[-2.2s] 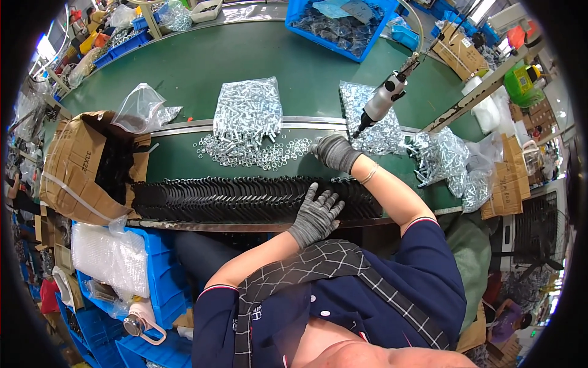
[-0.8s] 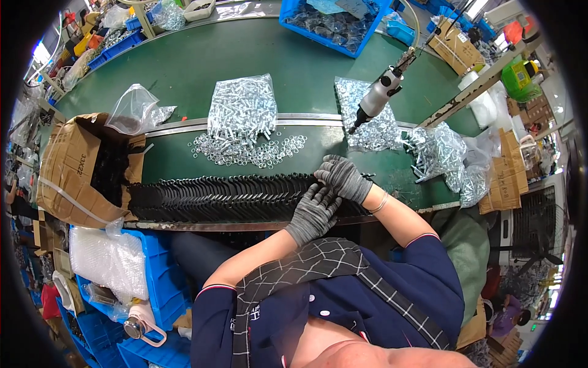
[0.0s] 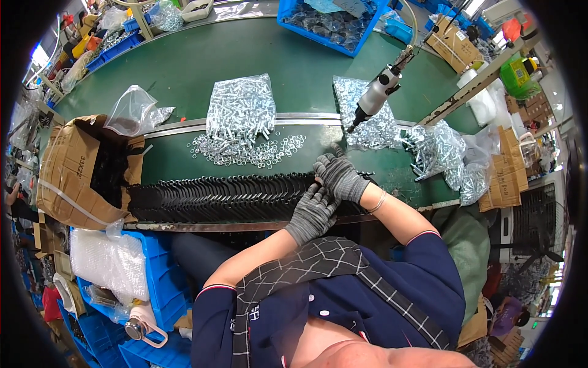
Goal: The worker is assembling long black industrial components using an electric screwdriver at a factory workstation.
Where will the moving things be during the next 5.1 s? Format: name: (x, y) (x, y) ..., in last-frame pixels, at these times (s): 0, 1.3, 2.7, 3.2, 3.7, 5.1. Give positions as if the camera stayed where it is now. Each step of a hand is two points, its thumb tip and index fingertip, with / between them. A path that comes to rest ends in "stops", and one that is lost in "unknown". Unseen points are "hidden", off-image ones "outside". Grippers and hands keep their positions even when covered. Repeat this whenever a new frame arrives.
small silver bolt: hidden hidden (311, 135) (308, 174) (314, 174) hidden
right hand: (315, 179)/(317, 168) (296, 129)/(298, 124) (315, 142)/(318, 141) (312, 179)/(312, 173) (310, 178)/(314, 168) (301, 146)/(300, 145)

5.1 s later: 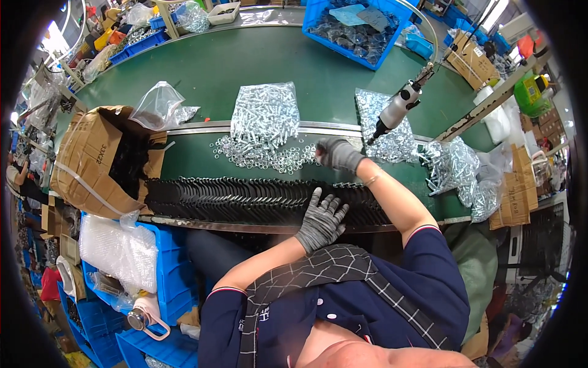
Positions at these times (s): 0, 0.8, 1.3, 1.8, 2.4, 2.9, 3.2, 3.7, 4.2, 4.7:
small silver bolt: (317, 153) (321, 169) (323, 180) (324, 183) (321, 182) (321, 182) (320, 182) (322, 183) hidden hidden
right hand: (320, 156)/(319, 154) (321, 175)/(318, 170) (327, 183)/(326, 177) (327, 187)/(329, 184) (321, 185)/(325, 179) (324, 188)/(326, 179) (321, 187)/(325, 177) (320, 186)/(326, 176) (316, 181)/(325, 173) (284, 149)/(292, 144)

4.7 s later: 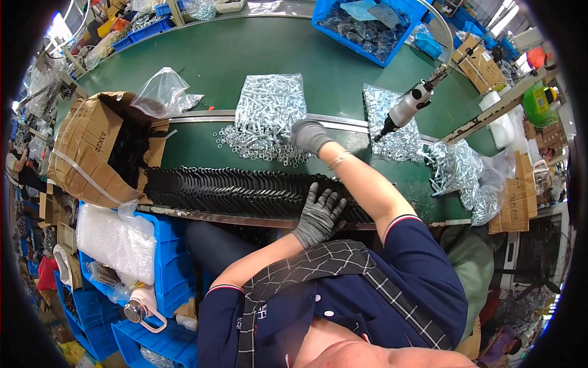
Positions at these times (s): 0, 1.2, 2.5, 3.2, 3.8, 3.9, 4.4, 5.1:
small silver bolt: hidden hidden hidden hidden hidden hidden (316, 153) (320, 171)
right hand: (291, 140)/(298, 135) (328, 175)/(328, 171) (324, 180)/(327, 168) (320, 178)/(326, 166) (285, 141)/(287, 134) (288, 139)/(291, 136) (325, 158)/(322, 155) (323, 175)/(324, 170)

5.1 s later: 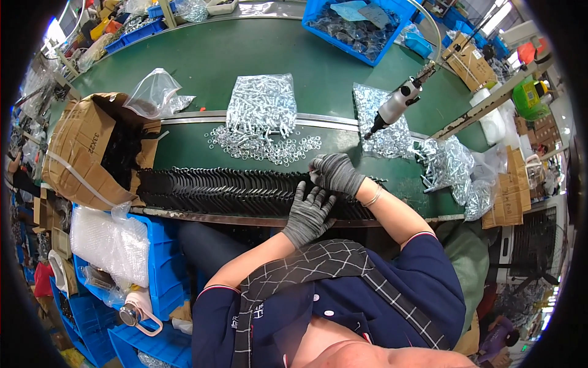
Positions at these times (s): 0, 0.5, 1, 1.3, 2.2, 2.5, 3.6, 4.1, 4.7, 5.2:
right hand: (314, 173)/(315, 168) (309, 178)/(313, 169) (309, 177)/(311, 165) (309, 176)/(312, 166) (267, 146)/(277, 142) (272, 144)/(279, 139) (311, 175)/(310, 170) (307, 176)/(308, 171) (305, 178)/(307, 170) (303, 179)/(305, 166)

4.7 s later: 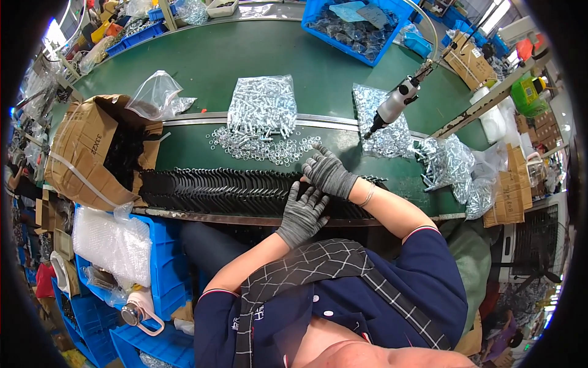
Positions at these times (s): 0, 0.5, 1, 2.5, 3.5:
small silver bolt: hidden hidden hidden (304, 158) (299, 173)
right hand: (306, 178)/(307, 170) (303, 179)/(305, 166) (301, 178)/(307, 168) (312, 161)/(309, 157) (295, 178)/(301, 165)

